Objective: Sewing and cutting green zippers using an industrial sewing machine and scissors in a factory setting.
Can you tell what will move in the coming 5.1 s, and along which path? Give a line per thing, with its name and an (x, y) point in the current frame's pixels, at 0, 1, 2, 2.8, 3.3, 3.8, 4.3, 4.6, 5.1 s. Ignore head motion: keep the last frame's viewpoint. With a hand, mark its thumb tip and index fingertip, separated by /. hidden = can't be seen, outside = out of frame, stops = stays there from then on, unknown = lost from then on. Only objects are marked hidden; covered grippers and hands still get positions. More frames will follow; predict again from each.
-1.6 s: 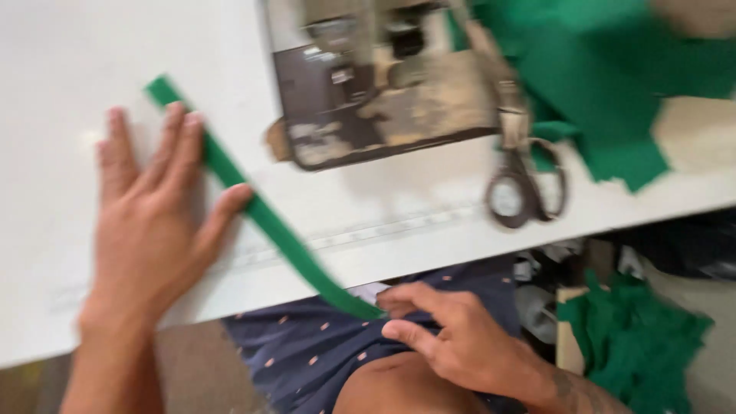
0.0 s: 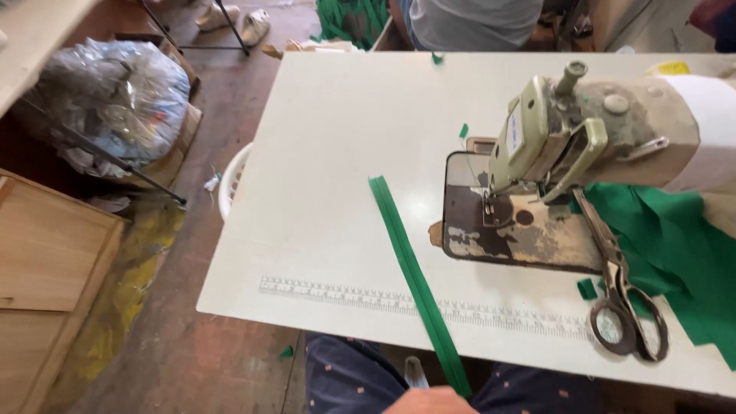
green fabric strip: hidden (499, 374) (505, 356) (495, 368) (455, 356) (436, 335) (418, 319) (408, 296) (418, 296)
left hand: (467, 404)/(490, 378) (504, 369)/(508, 340) (509, 369)/(507, 343) (497, 339)/(493, 341) (441, 278)/(441, 286) (411, 261)/(408, 268) (384, 237)/(384, 241) (383, 211)/(384, 211) (387, 213)/(376, 199)

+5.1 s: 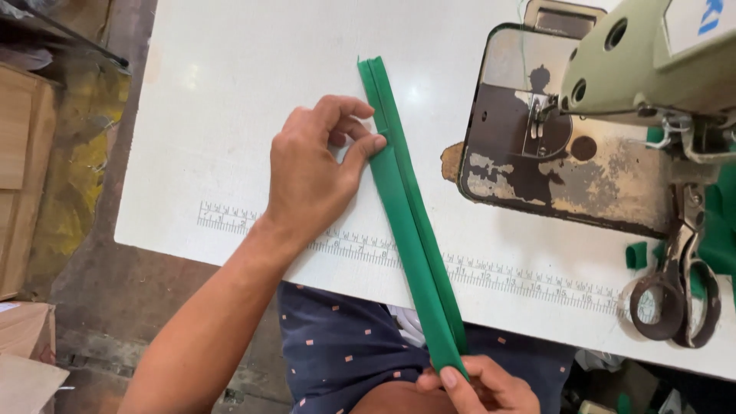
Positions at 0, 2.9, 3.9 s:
green zipper: (415, 198) (416, 218) (409, 198)
left hand: (383, 142)/(368, 120) (386, 148)/(360, 155) (414, 178)/(389, 165)
right hand: (442, 365)/(430, 366) (443, 366)/(468, 356) (438, 366)/(451, 327)

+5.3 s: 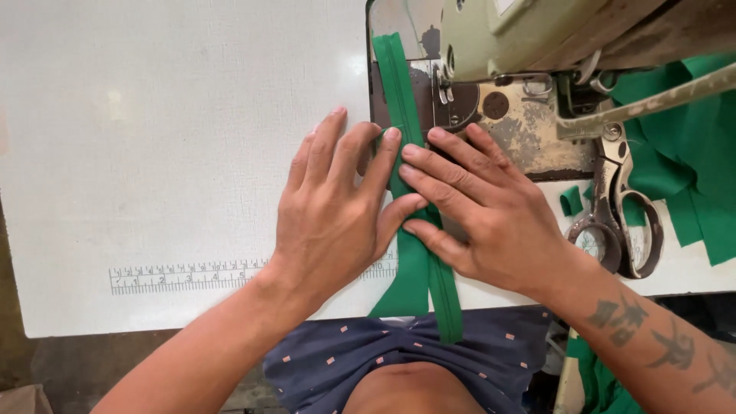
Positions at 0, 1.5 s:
green zipper: (421, 190) (462, 185)
green fabric strip: (408, 230) (436, 222)
left hand: (425, 194)/(392, 136) (448, 162)/(433, 93)
right hand: (407, 221)/(401, 168) (437, 199)/(445, 138)

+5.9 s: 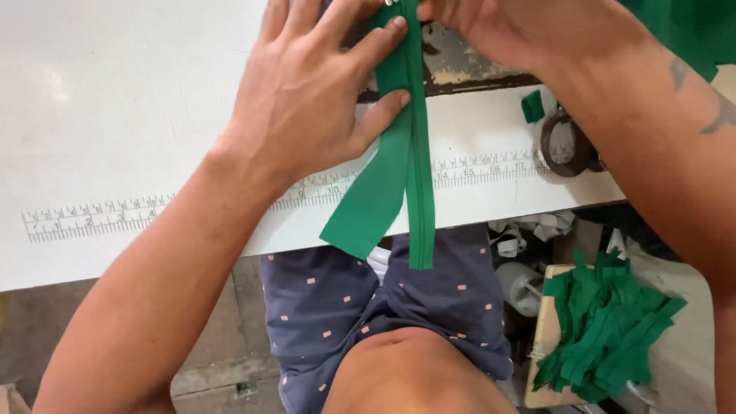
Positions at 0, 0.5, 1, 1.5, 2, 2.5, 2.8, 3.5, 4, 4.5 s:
green zipper: (417, 103) (416, 104) (417, 114) (424, 100) (421, 112) (422, 112) (422, 114) (421, 105) (420, 90) (413, 29)
green fabric strip: (391, 138) (386, 146) (380, 144) (409, 140) (398, 146) (402, 142) (406, 141) (401, 136) (402, 123) (390, 68)
left hand: (408, 95)/(396, 25) (410, 99)/(402, 28) (369, 233)/(343, 236) (446, 283)/(430, 272) (400, 177)/(392, 138) (419, 170)/(410, 121) (422, 171)/(407, 124) (422, 192)/(394, 116) (421, 188)/(389, 94) (401, 118)/(374, 24)

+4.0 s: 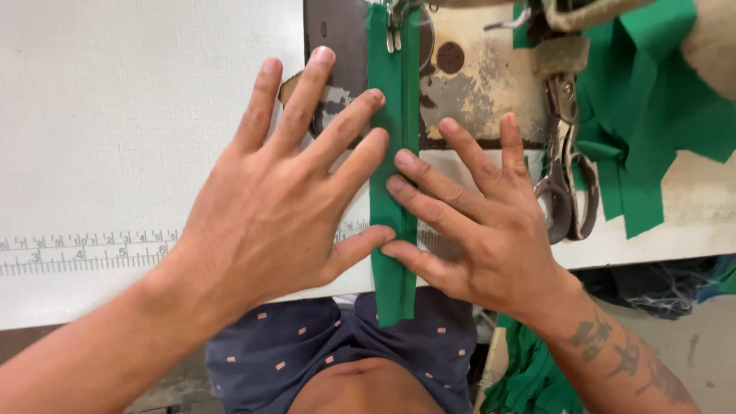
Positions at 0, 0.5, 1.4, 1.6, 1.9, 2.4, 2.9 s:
green zipper: (411, 132) (409, 66) (420, 88) (417, 95) (417, 90) (415, 75) (411, 28)
green fabric strip: (389, 167) (382, 106) (395, 103) (394, 112) (392, 105) (391, 89) (385, 46)
left hand: (403, 240)/(379, 135) (389, 161)/(371, 58) (383, 238)/(390, 206) (389, 234)/(385, 208) (391, 253)/(393, 212) (389, 286)/(381, 238) (386, 246)/(378, 186)
right hand: (382, 243)/(388, 180) (386, 176)/(388, 111) (388, 294)/(397, 233) (420, 270)/(428, 209) (400, 271)/(398, 232) (396, 284)/(394, 237) (393, 236)/(393, 185)

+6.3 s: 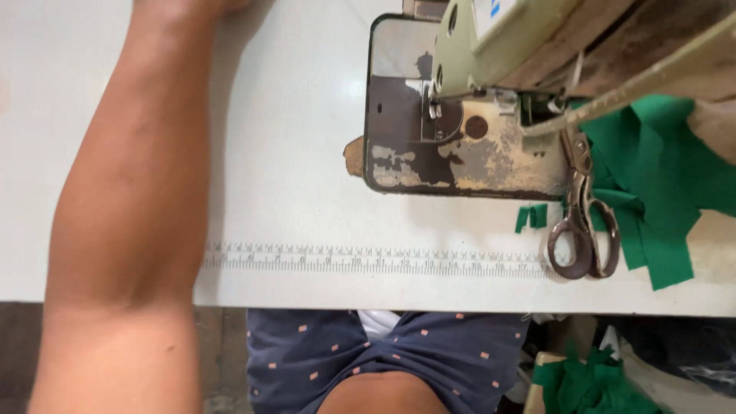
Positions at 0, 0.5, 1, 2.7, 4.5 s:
green zipper: hidden (154, 243) (222, 250) (264, 176) (429, 268)
green fabric strip: hidden (186, 254) (235, 266) (282, 209) (413, 299)
large metal scissors: (578, 190) (591, 206) (478, 339) (562, 270) (576, 235)

